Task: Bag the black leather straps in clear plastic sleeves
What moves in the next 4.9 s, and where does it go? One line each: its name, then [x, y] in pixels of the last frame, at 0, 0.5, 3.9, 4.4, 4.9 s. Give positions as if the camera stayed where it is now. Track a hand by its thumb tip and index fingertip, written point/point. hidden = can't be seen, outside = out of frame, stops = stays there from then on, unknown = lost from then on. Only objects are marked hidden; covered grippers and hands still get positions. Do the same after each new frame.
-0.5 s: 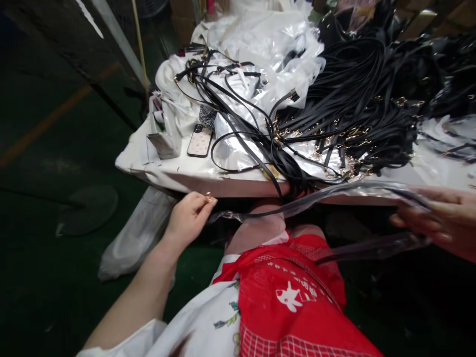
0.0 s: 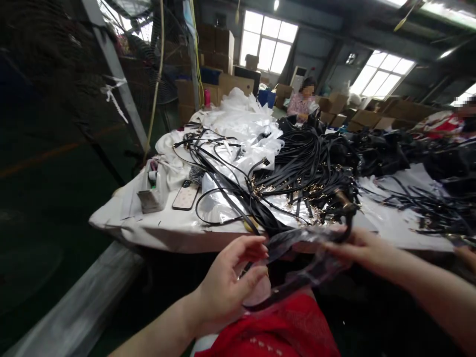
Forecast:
left hand: [264, 270]/[265, 244] [233, 265]/[232, 264] [204, 322]/[203, 317] [143, 316]/[141, 321] [159, 303]/[155, 302]
right hand: [325, 245]/[324, 250] [340, 199]/[342, 201] [228, 309]/[217, 308] unknown

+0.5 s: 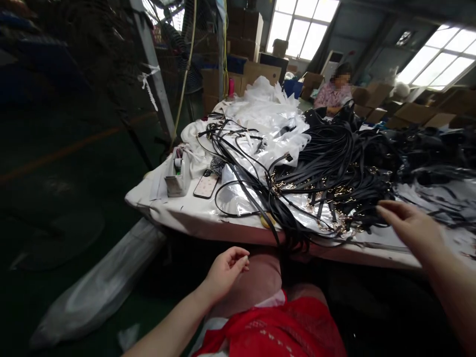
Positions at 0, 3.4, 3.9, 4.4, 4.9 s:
left hand: [250, 257]/[248, 256] [218, 303]/[217, 298] [165, 283]/[163, 287] [178, 275]/[174, 273] [179, 268]/[178, 261]
right hand: [380, 206]/[380, 209] [239, 295]/[229, 292] unknown

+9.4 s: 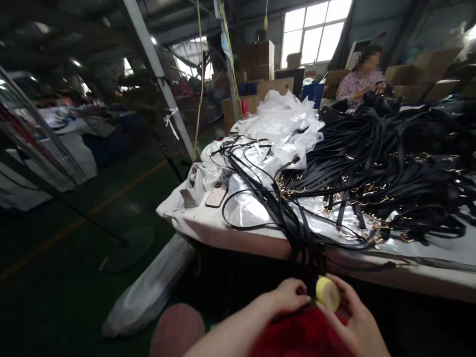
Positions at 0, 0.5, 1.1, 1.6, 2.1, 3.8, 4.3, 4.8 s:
small yellow tape roll: [327, 294] [346, 213] [344, 222] stops
clear plastic sleeve: hidden hidden hidden hidden hidden [227, 279] [205, 329] [175, 307]
black leather strap with gold clasps: hidden hidden [284, 242] [283, 236] [284, 233] hidden [272, 235] [272, 235]
left hand: [310, 301]/[307, 298] [298, 310]/[301, 315] [279, 295]/[281, 298] [275, 275]/[278, 274] [277, 267]/[278, 264] unknown
right hand: [321, 302]/[326, 278] [338, 211]/[350, 196] [317, 228]/[315, 221] [308, 218]/[305, 215] [311, 221]/[315, 228] [289, 222]/[287, 219] [228, 322]/[223, 322] [239, 291]/[235, 284]

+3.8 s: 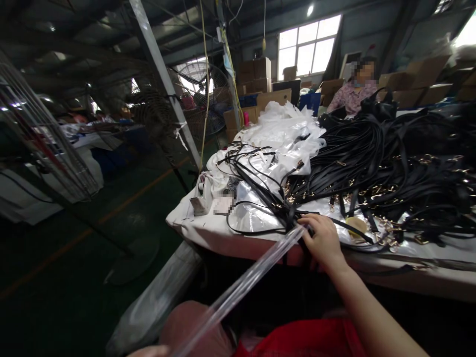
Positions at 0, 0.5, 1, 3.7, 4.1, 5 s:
clear plastic sleeve: [242, 286] [221, 341] [195, 314] hidden [262, 316] [260, 320]
black leather strap with gold clasps: hidden [283, 240] [283, 240] [283, 240] [280, 241] [294, 234]
right hand: [301, 227]/[298, 223] [244, 333]/[238, 334] [254, 299]/[249, 292] [255, 308]/[272, 313] [262, 268]/[268, 276] [258, 256]/[250, 262]

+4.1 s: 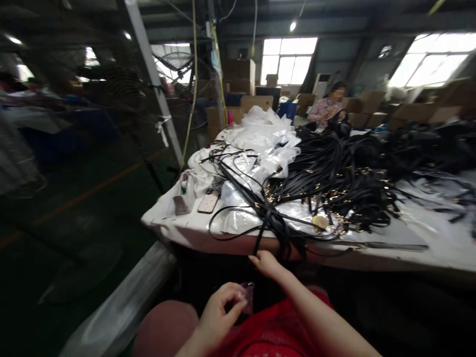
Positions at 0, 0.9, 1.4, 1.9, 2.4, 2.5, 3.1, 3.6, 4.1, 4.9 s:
clear plastic sleeve: [246, 297] [245, 299] [244, 300] [231, 285] [230, 291] [230, 292] [233, 287] [248, 293] [246, 294] [249, 283]
black leather strap with gold clasps: [260, 236] [274, 227] [268, 247] [277, 230] [275, 246] [276, 243] [262, 239] [278, 235] [278, 239] [275, 243]
right hand: [245, 259]/[249, 266] [248, 245]/[238, 252] [241, 270]/[234, 277] [284, 225]/[276, 231] [275, 237]/[271, 240] [272, 231]/[269, 236] [272, 211]/[266, 223] [278, 221]/[277, 225] [277, 228]/[277, 229] [254, 258]/[252, 252]

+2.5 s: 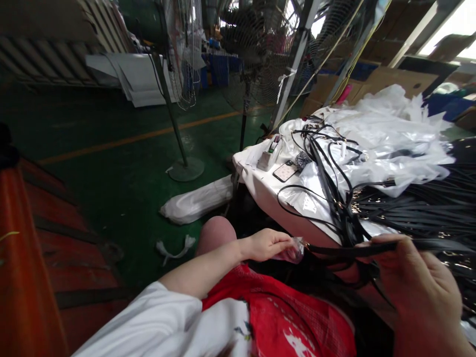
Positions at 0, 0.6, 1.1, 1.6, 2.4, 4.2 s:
clear plastic sleeve: [295, 251] [297, 250] [311, 265] [309, 264] [314, 259] hidden
black leather strap with gold clasps: [361, 251] [361, 238] [378, 247] [368, 250] [358, 249] [340, 224]
left hand: [298, 246]/[301, 256] [307, 240]/[306, 242] [323, 275]/[312, 267] [319, 268]/[319, 267] [324, 240]/[329, 256] unknown
right hand: [396, 240]/[377, 242] [407, 222]/[370, 226] [399, 236]/[384, 237] [390, 240]/[378, 240] [336, 246]/[329, 239] [360, 205]/[328, 207]

